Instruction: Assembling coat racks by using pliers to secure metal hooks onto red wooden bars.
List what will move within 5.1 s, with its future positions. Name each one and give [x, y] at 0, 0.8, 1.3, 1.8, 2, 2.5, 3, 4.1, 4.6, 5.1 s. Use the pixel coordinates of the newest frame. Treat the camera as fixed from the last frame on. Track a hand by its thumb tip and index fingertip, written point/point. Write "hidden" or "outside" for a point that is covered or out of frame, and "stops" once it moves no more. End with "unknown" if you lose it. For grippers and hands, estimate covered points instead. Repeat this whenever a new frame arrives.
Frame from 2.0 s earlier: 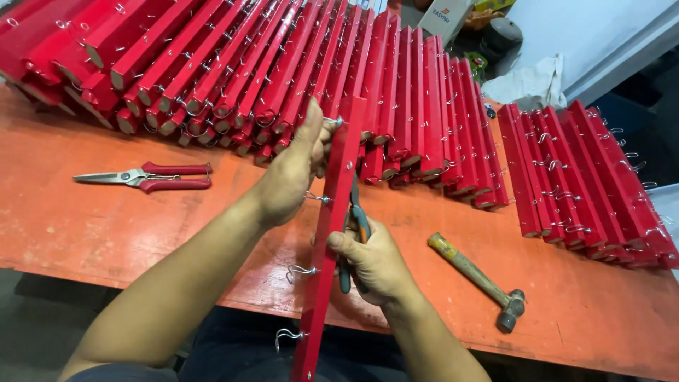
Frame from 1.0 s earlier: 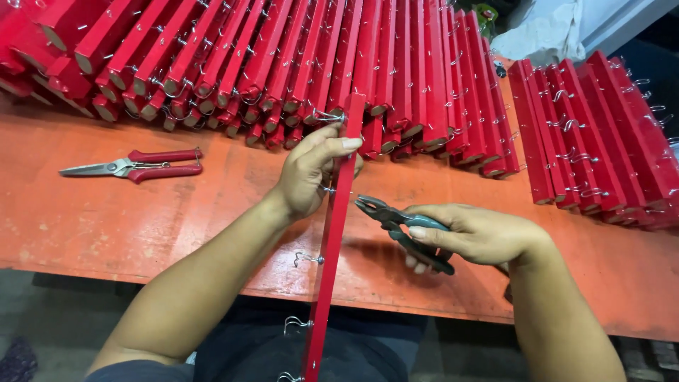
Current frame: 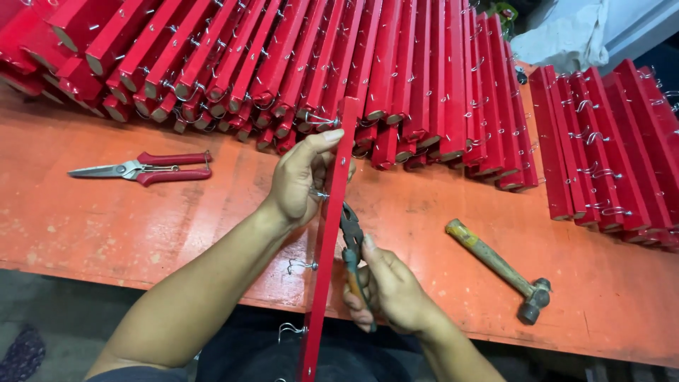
pliers with teal handles: [354, 255] [365, 254] [362, 259] [426, 231] [442, 209] [439, 200] [379, 214] [354, 255] [467, 178] [511, 129]
red wooden bar with hooks: [328, 246] [341, 257] [339, 269] [332, 284] [338, 294] [338, 287] [338, 268] [366, 259] [380, 202] [473, 86]
left hand: [335, 132]/[343, 157] [310, 60]/[365, 89] [362, 31]/[381, 106] [377, 91]/[373, 127] [391, 114]/[376, 138] [399, 119]/[381, 137] [393, 112]/[389, 135] [395, 57]/[411, 119] [404, 48]/[412, 64] [388, 18]/[406, 28]
right hand: [365, 241]/[349, 279] [339, 281]/[340, 259] [334, 292]/[336, 264] [425, 254]/[411, 244] [462, 218]/[433, 215] [448, 194]/[449, 224] [399, 206]/[358, 227] [383, 232]/[372, 229] [462, 178]/[470, 158] [493, 152]/[515, 159]

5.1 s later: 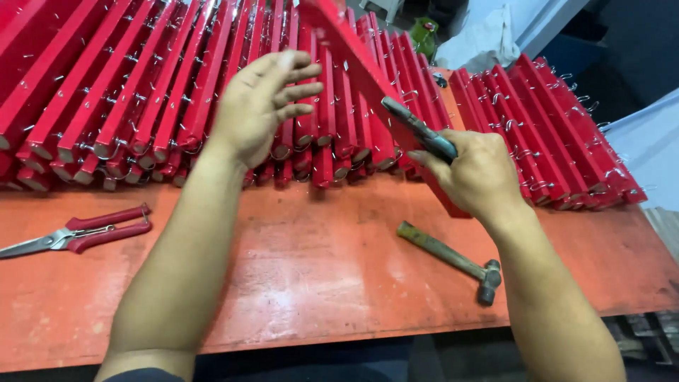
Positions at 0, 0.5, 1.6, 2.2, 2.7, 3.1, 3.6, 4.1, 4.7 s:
pliers with teal handles: [422, 133] [383, 128] [349, 103] [403, 78] [432, 75] [409, 86] [405, 77] [414, 75] [448, 97]
red wooden bar with hooks: [382, 101] [341, 89] [289, 79] [351, 69] [411, 70] [393, 79] stops
left hand: [284, 57]/[307, 62] [337, 47]/[340, 44] [282, 32]/[291, 38] [362, 40]/[347, 13] [405, 109]/[402, 68] [401, 124]/[403, 89] [402, 133]/[406, 96] [410, 149]/[410, 99] [411, 152]/[418, 118]
right hand: [412, 156]/[433, 159] [365, 156]/[390, 165] [347, 138]/[369, 143] [381, 109]/[411, 127] [415, 100]/[432, 112] [400, 109]/[409, 108] [403, 103]/[410, 107] [407, 99]/[415, 97] [435, 123]/[438, 121]

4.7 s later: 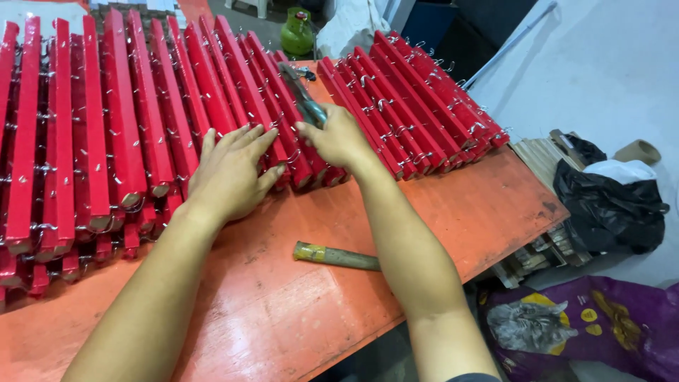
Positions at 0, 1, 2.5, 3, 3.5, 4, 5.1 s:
pliers with teal handles: [303, 99] [426, 123] [432, 106] [343, 151] [238, 100] [165, 111] [72, 160]
red wooden bar with hooks: [418, 97] [441, 97] [377, 63] [269, 88] [138, 172] [15, 215] hidden
left hand: [279, 171]/[277, 130] [407, 196]/[403, 167] [377, 109]/[353, 92] [278, 111]/[272, 83] [175, 219]/[187, 169] outside unknown
right hand: [298, 130]/[303, 126] [433, 147]/[438, 135] [392, 133]/[406, 125] [303, 185]/[322, 165] [197, 118]/[201, 114] [87, 165]/[116, 115] [25, 256]/[45, 209]

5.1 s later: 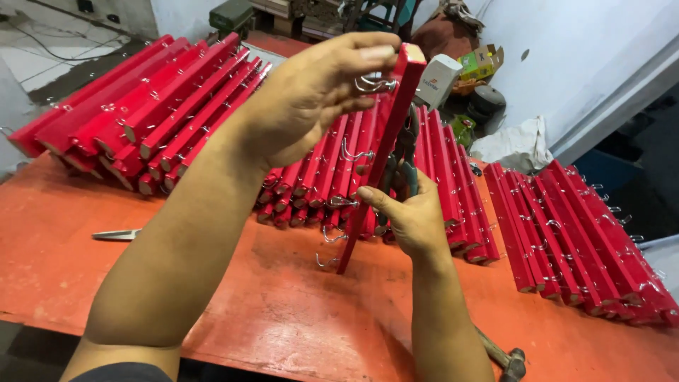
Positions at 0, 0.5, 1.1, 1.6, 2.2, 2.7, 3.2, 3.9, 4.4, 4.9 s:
pliers with teal handles: [404, 157] [370, 170] [366, 170] [408, 156] [439, 135] [414, 134] [413, 154] [439, 169] [430, 173] [413, 173]
red wooden bar with hooks: [379, 170] [345, 172] [341, 168] [342, 162] [353, 165] [347, 162] [370, 166] [415, 168] [410, 164] [393, 161]
left hand: [376, 60]/[397, 42] [363, 121]/[383, 63] [368, 131]/[363, 75] [375, 129]/[366, 80] [385, 134]/[384, 84] [379, 125]/[376, 73] [413, 127]/[413, 77] [463, 134]/[450, 75] [422, 180]/[424, 143] [405, 183]/[411, 146]
right hand: [360, 189]/[371, 173] [330, 200]/[349, 180] [328, 200]/[366, 195] [408, 179]/[401, 188] [446, 158]/[436, 132] [425, 124]/[443, 188] [407, 156]/[404, 191] [399, 187]/[413, 176] [386, 196]/[399, 178] [371, 201]/[388, 190]

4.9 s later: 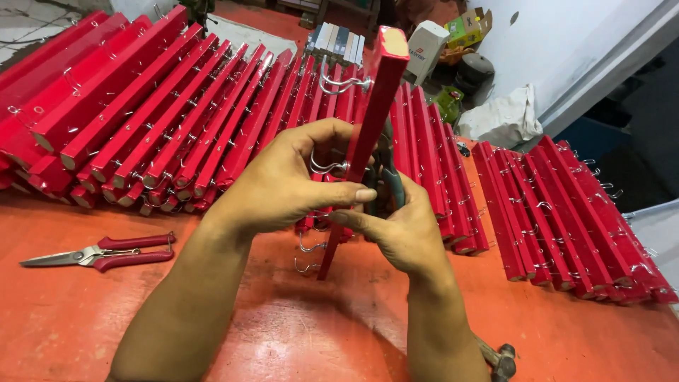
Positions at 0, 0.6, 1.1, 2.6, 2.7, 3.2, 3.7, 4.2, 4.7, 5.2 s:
pliers with teal handles: [384, 175] [382, 182] [388, 172] [339, 192] [340, 189] [362, 210] [401, 194] [404, 200] [358, 203] [353, 212]
red wooden bar with hooks: [356, 164] [349, 170] [330, 157] [306, 141] [307, 139] [348, 151] [387, 166] [387, 174] [349, 171] [339, 175]
left hand: [370, 195]/[377, 148] [366, 205]/[375, 149] [354, 186]/[352, 145] [330, 163]/[324, 119] [334, 165]/[326, 120] [373, 173]/[365, 121] [349, 138]/[339, 158] [355, 172]/[362, 161] [346, 226]/[337, 171] [352, 234]/[347, 192]
right hand: [335, 212]/[355, 197] [327, 216]/[346, 195] [378, 195]/[373, 204] [355, 173]/[346, 234] [349, 180]/[345, 230] [341, 229]/[347, 226] [364, 215]/[369, 197] [354, 216]/[373, 203] [321, 227]/[342, 220] [313, 240]/[333, 223]

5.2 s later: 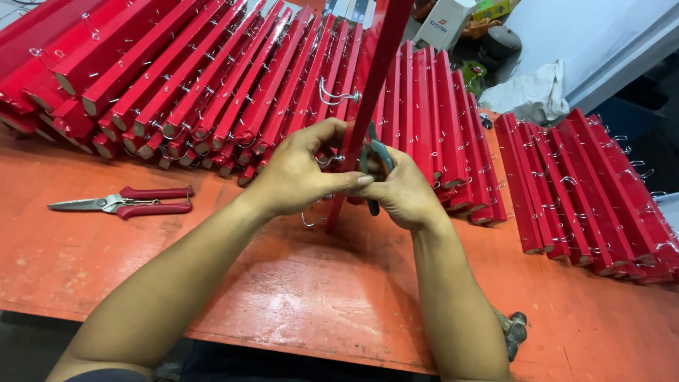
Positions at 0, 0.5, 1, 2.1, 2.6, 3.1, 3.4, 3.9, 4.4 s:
pliers with teal handles: [373, 161] [372, 155] [394, 177] [358, 183] [368, 141] [417, 118] [451, 107] [458, 150] [451, 137]
red wooden bar with hooks: [361, 122] [350, 120] [348, 116] [334, 111] [337, 129] [369, 118] [399, 119] [443, 119] [414, 133]
left hand: [372, 182]/[368, 140] [361, 182]/[361, 146] [353, 173]/[357, 141] [347, 145]/[349, 118] [336, 97]/[339, 91] [333, 96]/[338, 102] [347, 113]/[358, 116] [388, 170]/[401, 192] [305, 48]/[343, 63]
right hand: [332, 188]/[352, 173] [350, 182]/[356, 171] [404, 191]/[398, 188] [352, 184]/[355, 210] [349, 172]/[364, 176] [422, 137]/[387, 111] [419, 145]/[418, 102] [485, 120]/[468, 96] [416, 139]/[418, 121]

